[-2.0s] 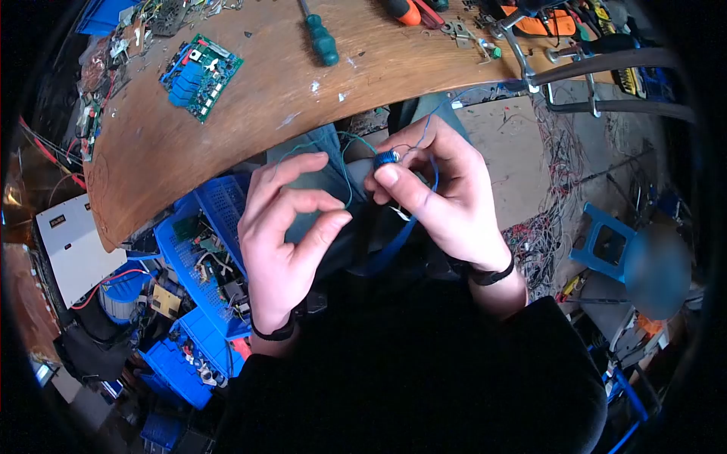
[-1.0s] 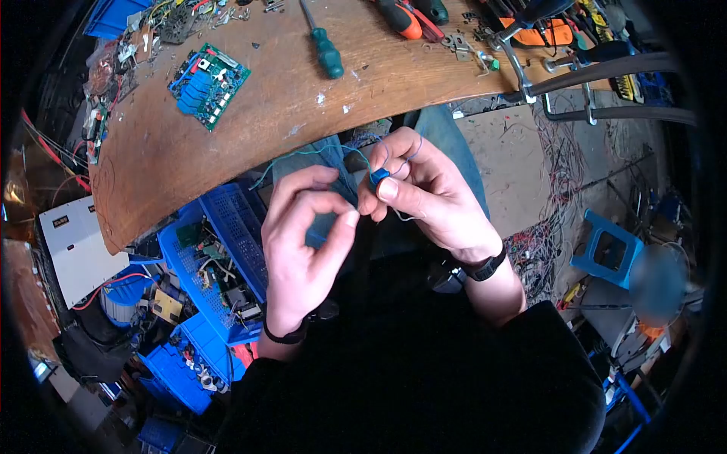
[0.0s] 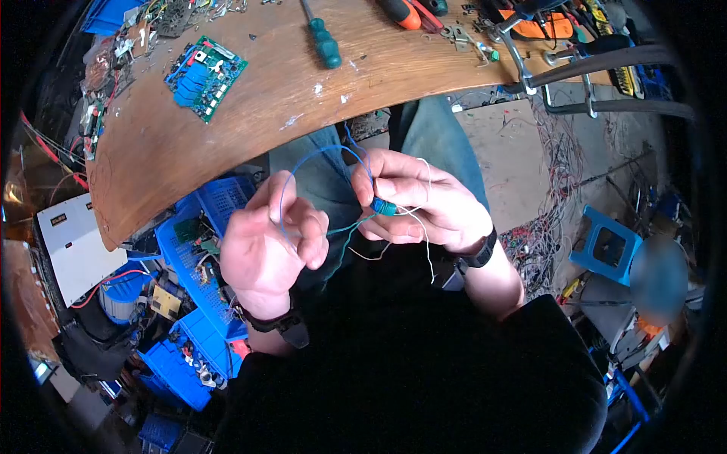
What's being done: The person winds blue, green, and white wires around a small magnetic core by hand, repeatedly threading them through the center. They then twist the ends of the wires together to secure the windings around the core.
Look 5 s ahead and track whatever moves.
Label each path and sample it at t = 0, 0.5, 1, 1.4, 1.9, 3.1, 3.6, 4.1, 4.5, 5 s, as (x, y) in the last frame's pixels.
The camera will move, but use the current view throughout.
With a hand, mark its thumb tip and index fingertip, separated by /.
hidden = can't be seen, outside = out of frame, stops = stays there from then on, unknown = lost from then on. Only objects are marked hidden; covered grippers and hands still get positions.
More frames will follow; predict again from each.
small wire-wound ring core with colored leads: (384, 207) (395, 198) (381, 191) (387, 237) (401, 169) (366, 233) (354, 243) (352, 234) (359, 228) (364, 217)
left hand: (252, 205)/(272, 207) (342, 193)/(338, 190) (284, 264)/(273, 264) (265, 183)/(277, 184) (333, 282)/(323, 273) (351, 237)/(335, 220) (354, 249)/(327, 223) (351, 244)/(317, 213) (351, 243)/(338, 227) (344, 215)/(337, 212)
right hand: (385, 183)/(369, 205) (407, 173)/(394, 186) (389, 170)/(377, 179) (385, 214)/(374, 230) (416, 144)/(396, 148) (379, 247)/(363, 206) (368, 259)/(354, 223) (366, 251)/(356, 215) (376, 245)/(365, 215) (377, 233)/(361, 202)

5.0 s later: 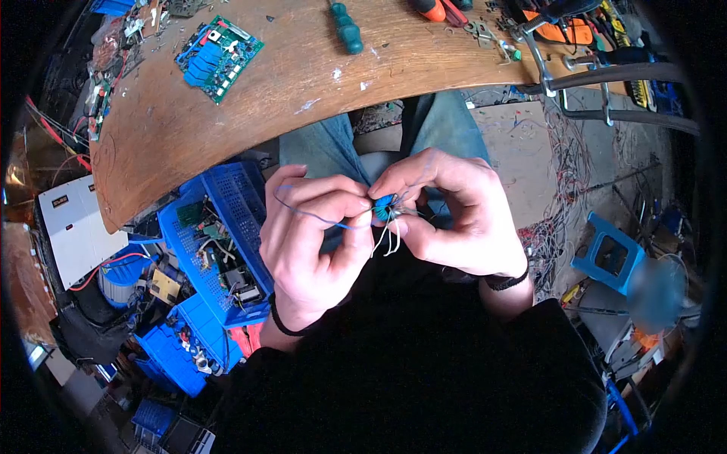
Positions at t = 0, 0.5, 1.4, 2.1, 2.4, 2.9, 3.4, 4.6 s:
small wire-wound ring core with colored leads: (386, 208) (368, 224) (392, 178) (370, 192) (372, 190) (358, 195) (364, 190) (364, 187)
left hand: (364, 205)/(358, 201) (374, 246)/(333, 250) (320, 189)/(310, 164) (333, 204)/(321, 189) (358, 217)/(333, 193) (352, 206)/(328, 182) (365, 196)/(351, 170) (361, 204)/(351, 156)
right hand: (398, 225)/(384, 192) (386, 241)/(367, 212) (397, 200)/(390, 162) (382, 211)/(373, 173) (381, 204)/(377, 176) (370, 209)/(364, 186) (374, 201)/(383, 179) (384, 192)/(373, 173)

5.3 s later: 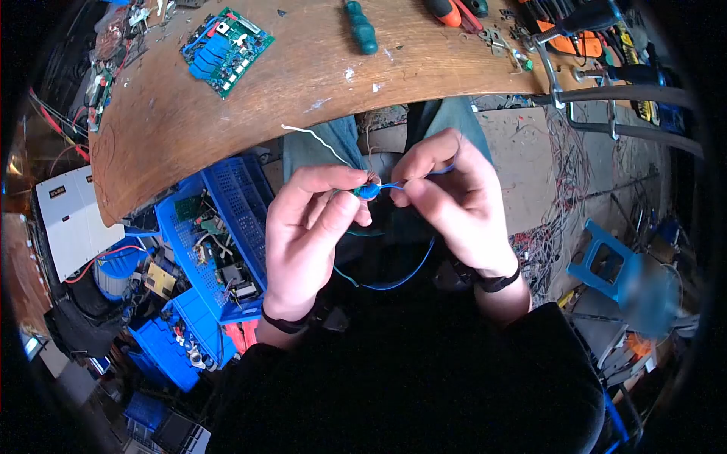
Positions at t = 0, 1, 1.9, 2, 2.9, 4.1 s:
small wire-wound ring core with colored leads: (368, 190) (337, 182) (361, 192) (368, 199) (379, 211) (379, 210)
left hand: (346, 199)/(354, 175) (330, 190)/(317, 165) (360, 199)/(362, 173) (365, 200)/(363, 168) (373, 198)/(372, 197) (373, 213)/(373, 194)
right hand: (409, 188)/(411, 170) (433, 187)/(437, 184) (463, 132)/(450, 123) (471, 125)/(463, 109) (417, 208)/(420, 196) (405, 213)/(398, 198)

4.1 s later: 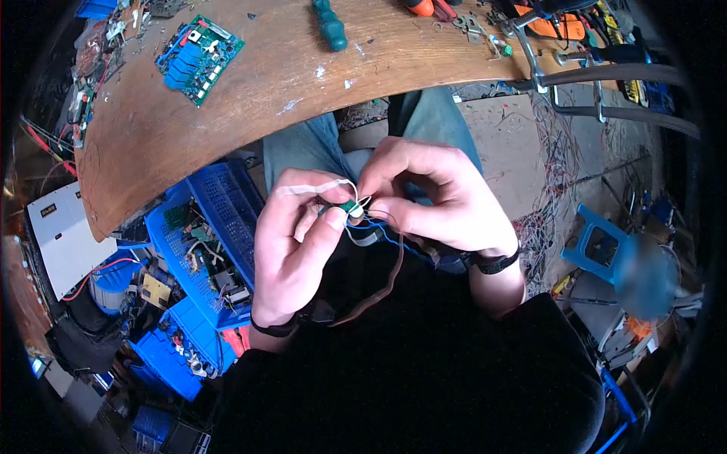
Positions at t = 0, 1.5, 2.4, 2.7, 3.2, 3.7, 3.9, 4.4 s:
small wire-wound ring core with colored leads: (351, 210) (335, 178) (354, 190) (354, 191) (347, 184) (346, 173) (336, 170) (346, 177)
left hand: (345, 214)/(344, 195) (334, 182)/(328, 167) (342, 191)/(348, 177) (343, 192)/(347, 180) (340, 187)/(339, 177) (340, 181)/(333, 168) (331, 178)/(326, 163) (337, 188)/(334, 172)
right hand: (379, 212)/(370, 197) (365, 192)/(380, 186) (382, 193)/(383, 180) (384, 189)/(381, 163) (409, 173)/(414, 163) (382, 200)/(397, 191) (375, 200)/(392, 195) (366, 199)/(388, 191)

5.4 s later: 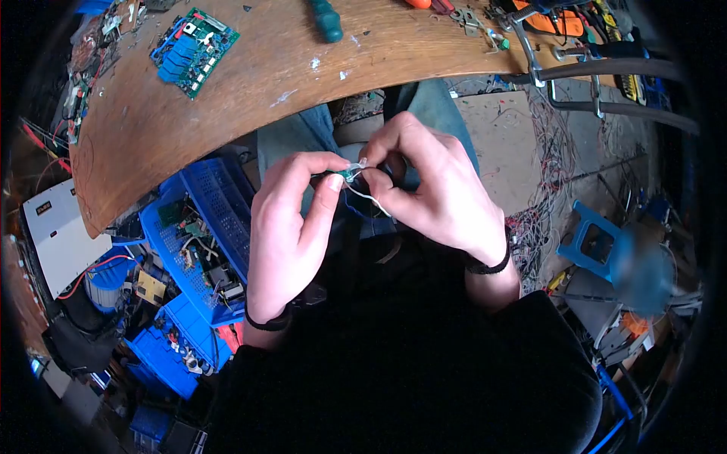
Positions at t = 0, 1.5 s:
left hand: (334, 174)/(335, 165) (325, 186)/(333, 167)
right hand: (377, 184)/(385, 165) (406, 157)/(376, 165)

